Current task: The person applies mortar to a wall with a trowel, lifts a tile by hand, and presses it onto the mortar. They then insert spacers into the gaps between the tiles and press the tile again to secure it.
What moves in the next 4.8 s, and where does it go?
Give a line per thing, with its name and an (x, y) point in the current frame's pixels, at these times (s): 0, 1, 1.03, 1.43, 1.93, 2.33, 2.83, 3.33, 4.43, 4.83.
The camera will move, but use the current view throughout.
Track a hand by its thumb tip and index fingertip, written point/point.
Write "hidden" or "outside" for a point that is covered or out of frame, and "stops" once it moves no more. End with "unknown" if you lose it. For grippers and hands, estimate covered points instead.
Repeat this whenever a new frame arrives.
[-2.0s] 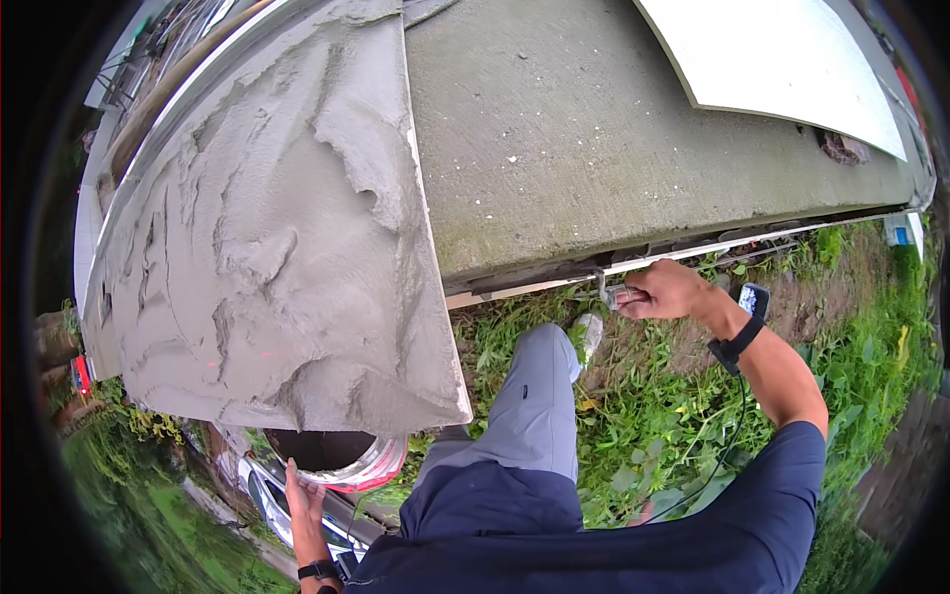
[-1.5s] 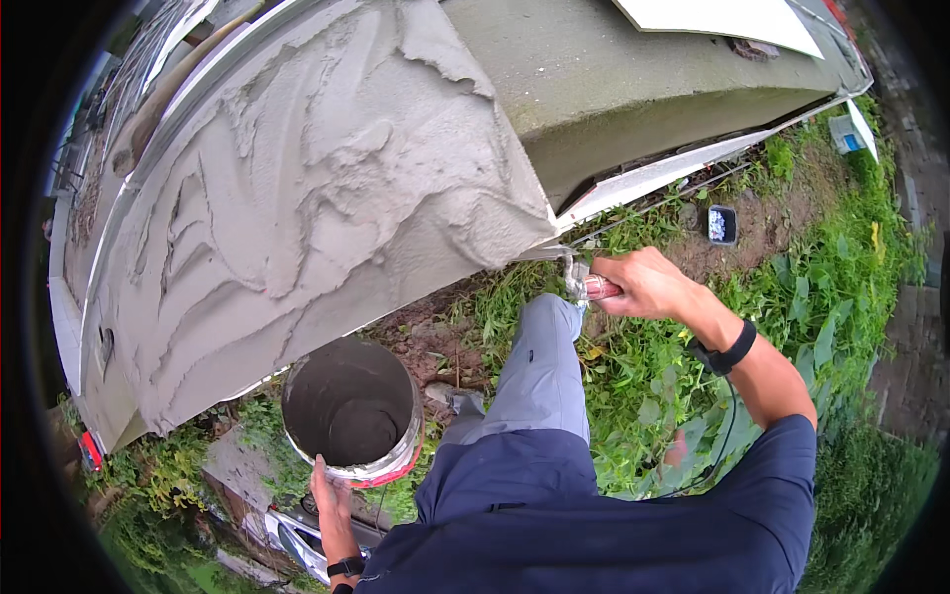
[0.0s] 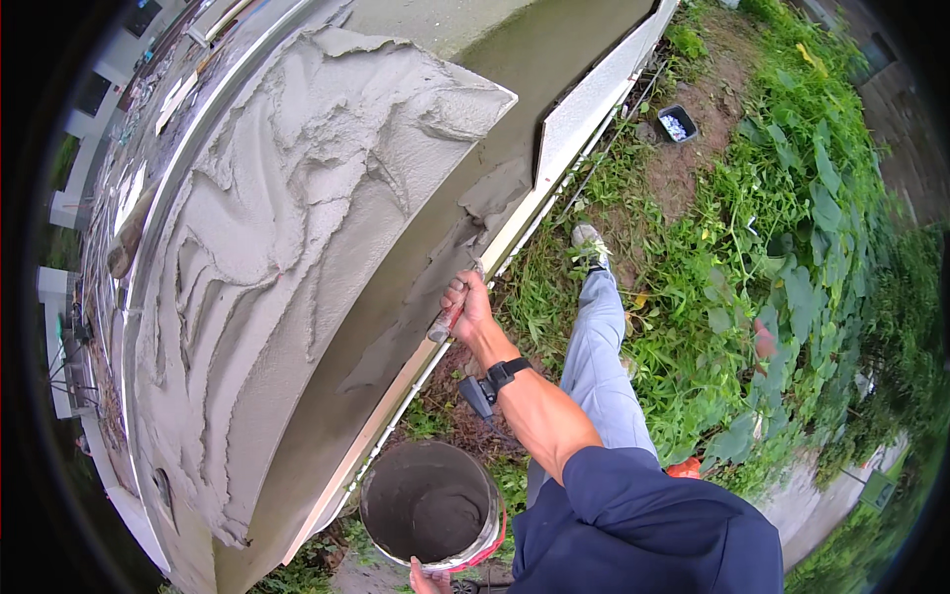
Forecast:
steel trowel with red handle: (472, 267) (483, 208) (483, 207) (499, 241) (497, 245) (490, 242) (460, 284) (482, 427) (500, 468) (460, 446)
white and red mortar bucket: (432, 508) (437, 505) (436, 505) (433, 506) (437, 514) (441, 501) (432, 498) (425, 503) (418, 547) (409, 542)
left hand: (412, 561)/(422, 555) (418, 551)/(423, 551) (417, 552)/(423, 551) (412, 557)/(420, 554) (412, 564)/(424, 560) (417, 558)/(429, 555) (419, 549)/(424, 551) (415, 549)/(420, 551) (443, 572)/(434, 577) (445, 581)/(432, 588)
right hand: (459, 272)/(464, 280) (470, 215)/(474, 217) (470, 214)/(475, 217) (485, 259)/(494, 262) (490, 258)/(495, 262) (481, 259)/(487, 261) (452, 315)/(460, 316) (529, 432)/(534, 425) (543, 435)/(528, 435) (500, 404)/(485, 402)

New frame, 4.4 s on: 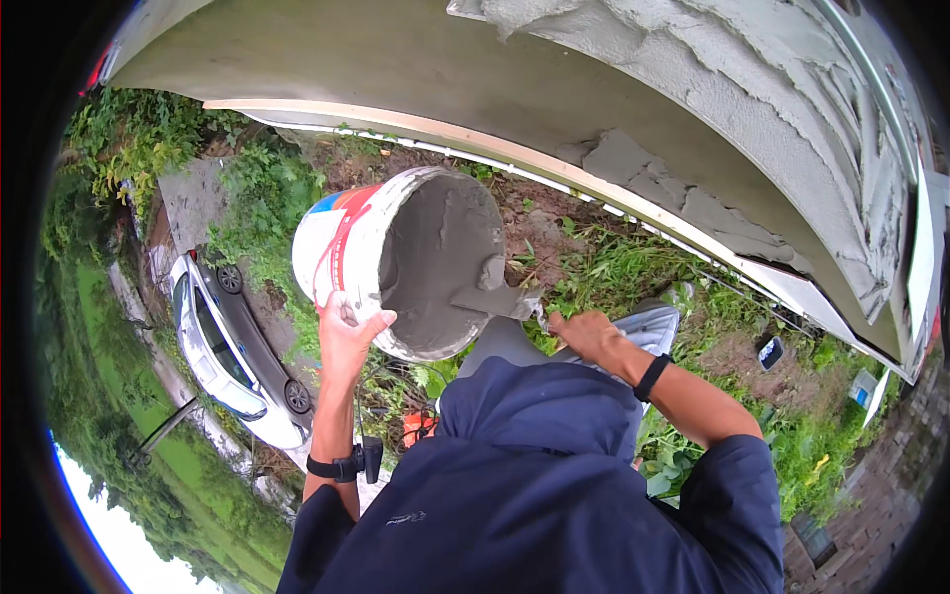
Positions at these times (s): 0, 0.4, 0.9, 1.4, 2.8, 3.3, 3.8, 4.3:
steel trowel with red handle: (512, 303) (525, 255) (708, 245) (737, 231) (605, 289) (726, 348) (618, 310) (502, 234)
white and red mortar bucket: (401, 264) (436, 259) (471, 281) (476, 291) (532, 271) (648, 305) (630, 273) (427, 259)
left hand: (387, 312)/(363, 302) (391, 327)/(360, 313) (381, 310)/(369, 303) (399, 314)/(390, 319) (459, 280)/(445, 260) (578, 296)/(568, 271) (594, 292)/(573, 261) (421, 262)/(408, 252)
right hand: (573, 334)/(563, 319) (590, 283)/(586, 268) (747, 286)/(748, 266) (768, 275)/(774, 262) (638, 339)/(637, 326) (733, 401)/(734, 393) (626, 336)/(617, 326) (556, 255)/(553, 226)

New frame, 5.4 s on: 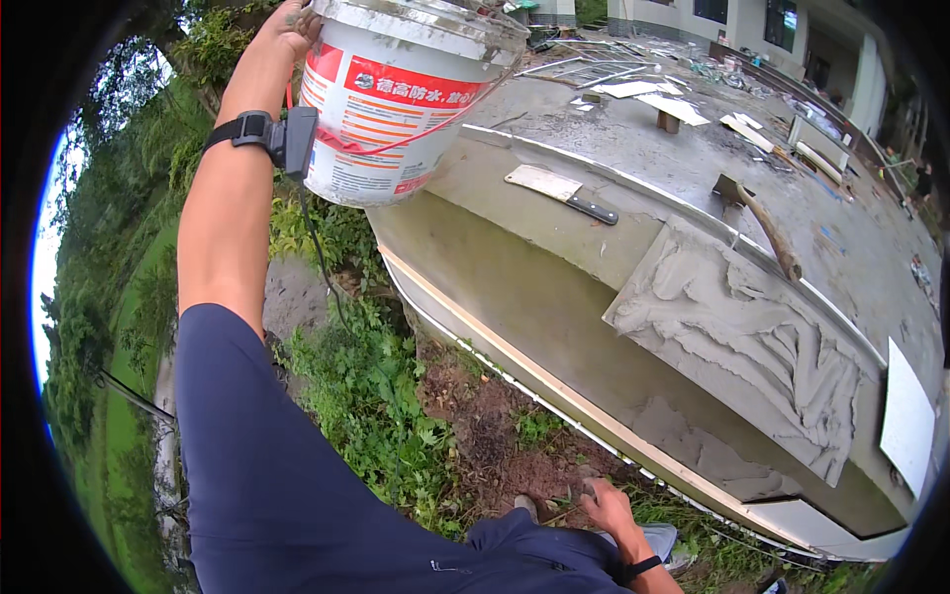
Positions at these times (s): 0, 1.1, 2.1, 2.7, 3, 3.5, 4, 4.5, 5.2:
white and red mortar bucket: (401, 97) (428, 119) (477, 180) stops
large tile with mortar-coated back: (750, 342) (750, 342) (735, 369) (709, 389) (702, 400) (668, 472) (617, 512) (652, 509) (663, 504)
left hand: outside (339, 85)/(352, 91) (547, 297)/(562, 293) (554, 291)/(578, 297) unknown
right hand: (584, 499)/(589, 482) (621, 492)/(629, 475) (832, 466)/(823, 453) (825, 488)/(814, 471) (827, 474)/(817, 452) (781, 571)/(781, 554) (734, 563)/(730, 550) (731, 554)/(729, 545) (740, 546)/(736, 538)

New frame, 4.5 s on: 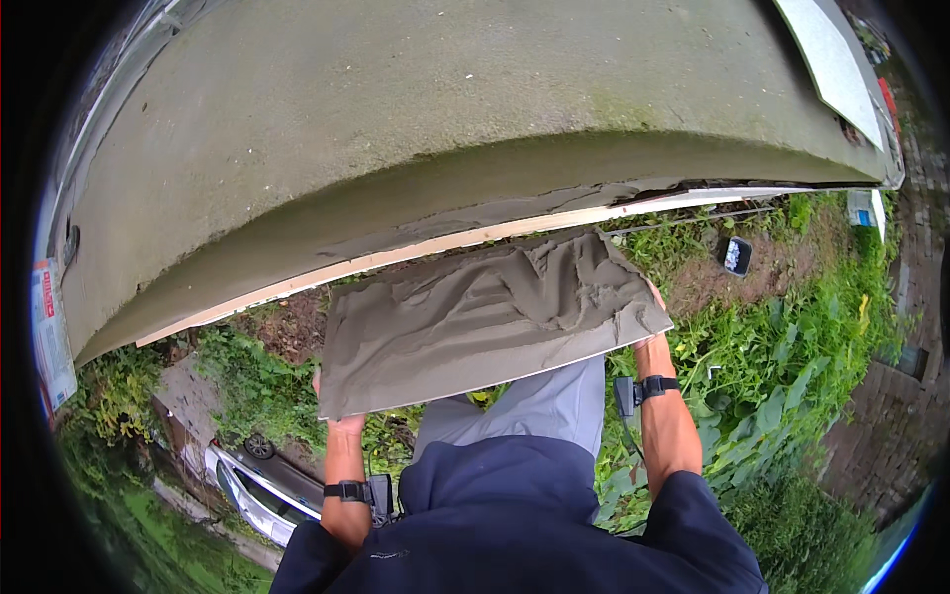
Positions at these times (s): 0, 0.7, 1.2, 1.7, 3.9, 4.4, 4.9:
large tile with mortar-coated back: (490, 319) (503, 295) (505, 304) (497, 272) hidden hidden hidden
left hand: (317, 368)/(338, 347) (339, 335)/(363, 314) (325, 343)/(346, 324) (323, 303)/(336, 292) unknown
right hand: (651, 285)/(640, 275) (658, 263)/(644, 256) (647, 258)/(637, 253) (651, 219)/(636, 215) (609, 194)/(581, 173) (599, 198)/(568, 192) (633, 214)/(614, 187)

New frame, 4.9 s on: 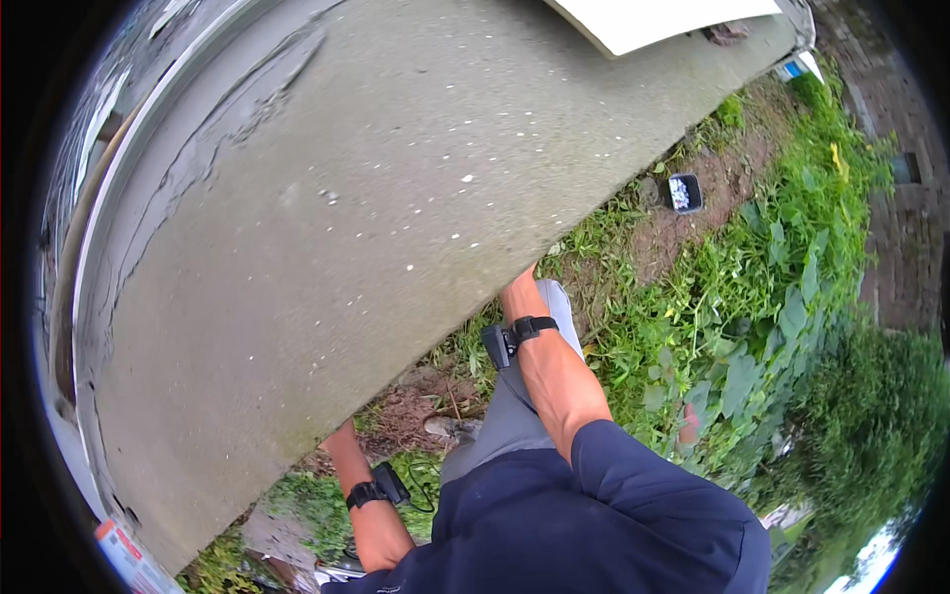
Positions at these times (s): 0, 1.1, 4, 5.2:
large tile with mortar-coated back: hidden (422, 340) (408, 404) (408, 404)
right hand: (532, 236)/(503, 219) (529, 246)/(493, 231) (408, 487)/(399, 439) (252, 480)/(204, 468)

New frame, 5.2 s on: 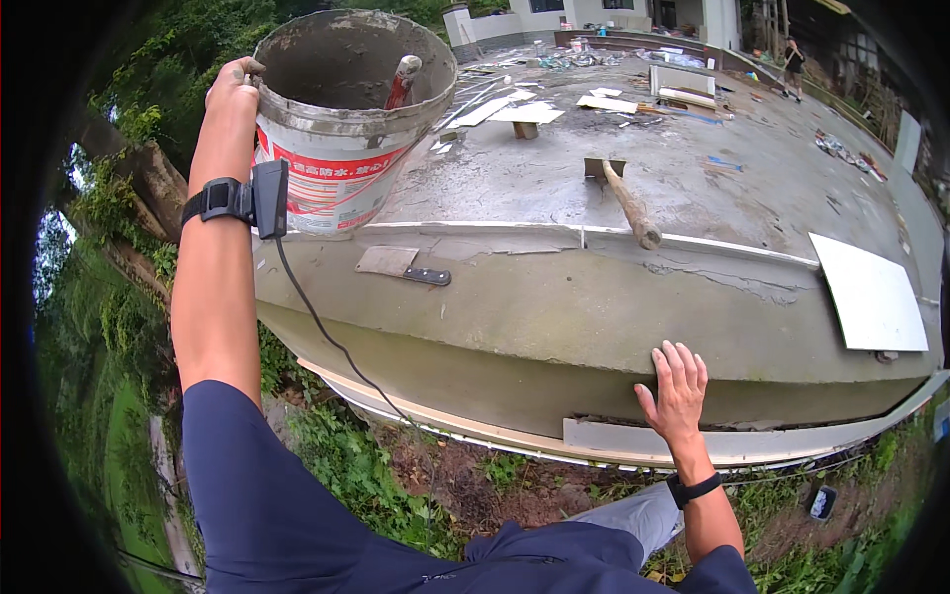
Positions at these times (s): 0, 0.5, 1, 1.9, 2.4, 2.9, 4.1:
steel trowel with red handle: (404, 82) (537, 66) (554, 154) hidden hidden hidden hidden
white and red mortar bucket: (347, 126) (494, 103) (512, 173) (529, 213) hidden hidden hidden
left hand: (253, 83)/(265, 60) (433, 48)/(419, 55) (469, 120)/(452, 122) (411, 214)/(417, 211) (471, 353)/(460, 322) (463, 419)/(448, 410) (521, 430)/(532, 432)
right hand: (644, 386)/(662, 351) (639, 401)/(656, 367) (628, 411)/(644, 379) (647, 403)/(666, 369) (632, 405)/(655, 371) (706, 473)/(695, 476) (737, 462)/(726, 446)

